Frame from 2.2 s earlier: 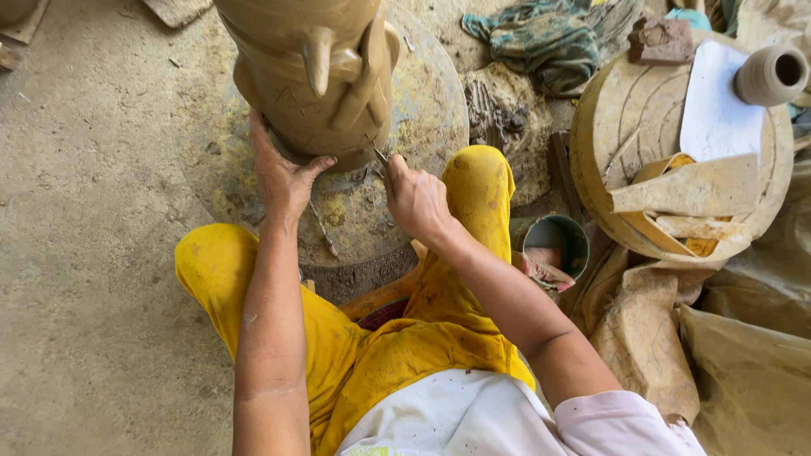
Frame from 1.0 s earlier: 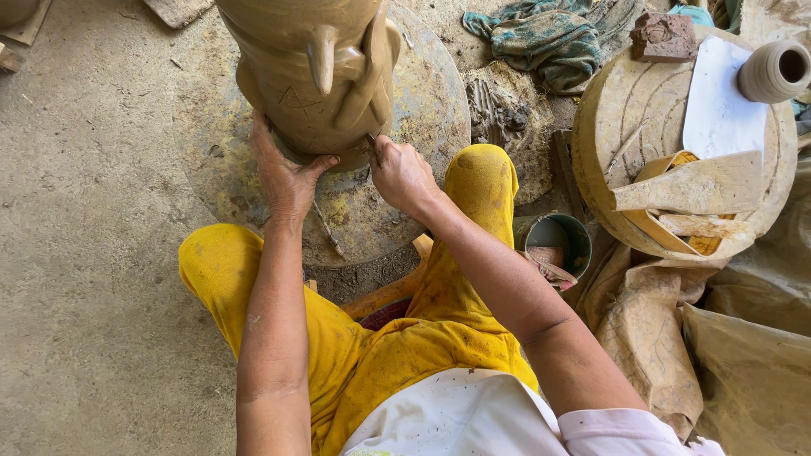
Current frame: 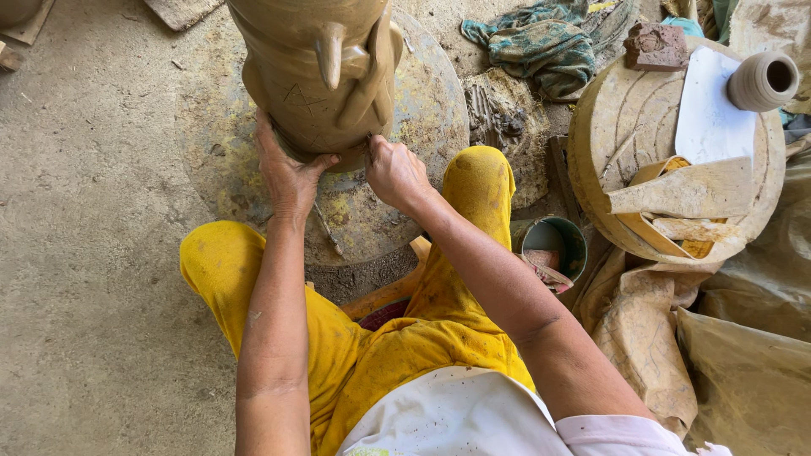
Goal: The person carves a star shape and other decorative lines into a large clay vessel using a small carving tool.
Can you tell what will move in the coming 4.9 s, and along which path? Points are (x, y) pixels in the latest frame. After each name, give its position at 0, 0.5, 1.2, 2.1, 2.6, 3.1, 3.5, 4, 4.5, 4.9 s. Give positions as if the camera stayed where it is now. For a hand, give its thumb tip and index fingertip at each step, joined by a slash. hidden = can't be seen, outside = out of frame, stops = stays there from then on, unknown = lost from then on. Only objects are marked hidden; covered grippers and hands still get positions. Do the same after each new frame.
small metal carving knife: (370, 143) (367, 142) (386, 152) (374, 140) (373, 137) (378, 147) (409, 173) (394, 183) (380, 161) (376, 158)
left hand: (342, 157)/(263, 103) (341, 156)/(262, 101) (341, 158)/(263, 102) (341, 154)/(265, 98) (342, 156)/(267, 100) (340, 178)/(274, 130) (347, 247)/(322, 203) (339, 222)/(330, 233) (354, 220)/(346, 216) (355, 221)/(348, 217)
right hand: (369, 150)/(378, 155) (370, 153)/(376, 155) (393, 163)/(403, 166) (388, 150)/(390, 160) (383, 145)/(386, 151) (394, 154)/(393, 161) (410, 174)/(415, 174) (397, 185)/(404, 185) (382, 166)/(390, 174) (378, 166)/(387, 169)

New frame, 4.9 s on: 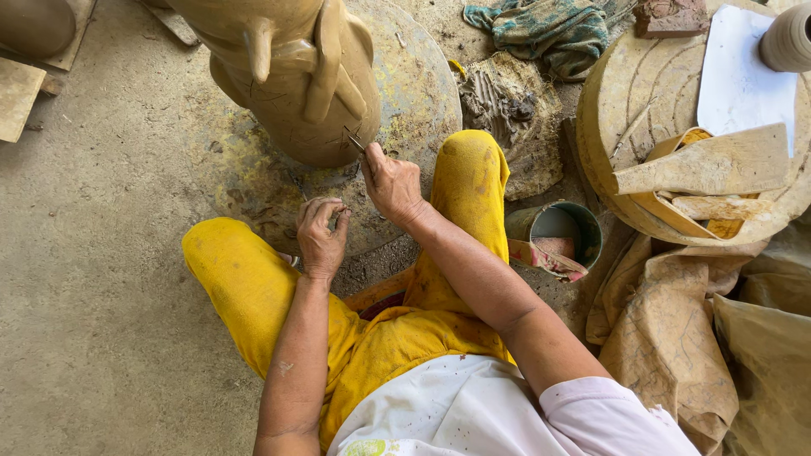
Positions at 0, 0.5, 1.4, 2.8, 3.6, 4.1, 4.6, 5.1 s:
small metal carving knife: (361, 149) (358, 146) (379, 148) (366, 150) (377, 146) (365, 146) stops
right hand: (364, 157)/(373, 160) (361, 155)/(370, 158) (382, 151)/(386, 164) (372, 161)/(380, 167) (378, 153)/(378, 166) (372, 160)/(378, 162) stops

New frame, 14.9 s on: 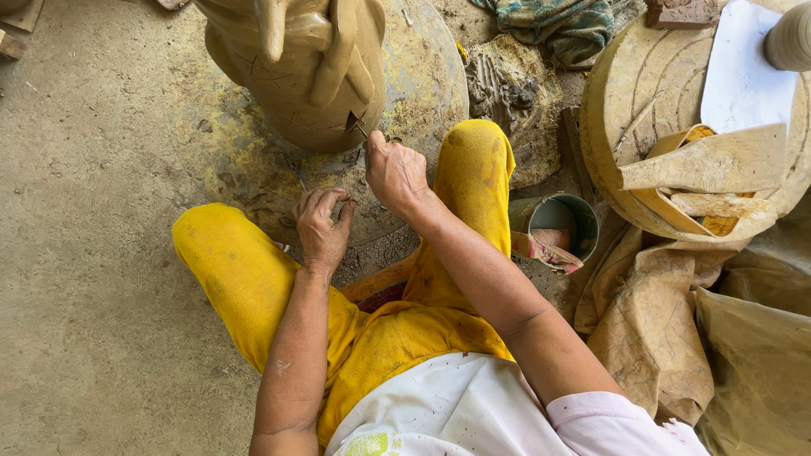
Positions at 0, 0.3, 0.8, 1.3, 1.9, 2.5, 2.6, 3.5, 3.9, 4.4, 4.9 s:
small metal carving knife: (365, 134) (361, 125) (360, 127) (358, 121) (367, 143) (360, 129) (365, 139) (377, 131) (373, 132) (370, 132) (380, 127)
right hand: (377, 147)/(380, 156) (374, 141)/(377, 148) (376, 143)/(377, 149) (372, 137)/(373, 137) (378, 154)/(387, 157) (376, 141)/(377, 141) (376, 144)/(382, 156) (385, 140)/(376, 149) (382, 140)/(373, 150) (375, 141)/(370, 150) (389, 131)/(384, 142)

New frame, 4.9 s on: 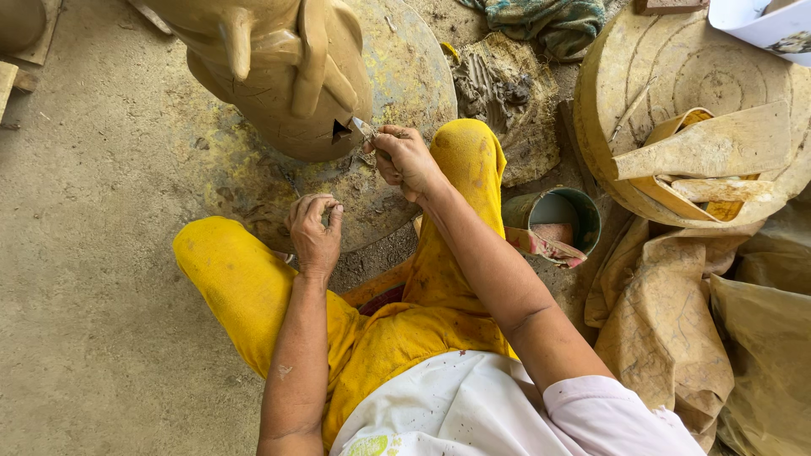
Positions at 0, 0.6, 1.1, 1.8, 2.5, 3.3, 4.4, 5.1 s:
small metal carving knife: (366, 132) (363, 139) (364, 141) (353, 141) (358, 136) (361, 134) (360, 133) (362, 124)
left hand: (342, 208)/(334, 207) (344, 207)/(337, 205) (373, 183)/(359, 153) (371, 175)/(343, 146) (366, 171)/(346, 140) (366, 166)/(349, 135) (368, 154)/(354, 133) (368, 139)/(362, 124)
right hand: (375, 136)/(371, 147) (377, 150)/(386, 155) (375, 158)/(372, 154) (363, 148)/(363, 152) (364, 141)/(362, 147) (368, 138)/(366, 145) (370, 130)/(366, 137) (370, 122)/(365, 132)

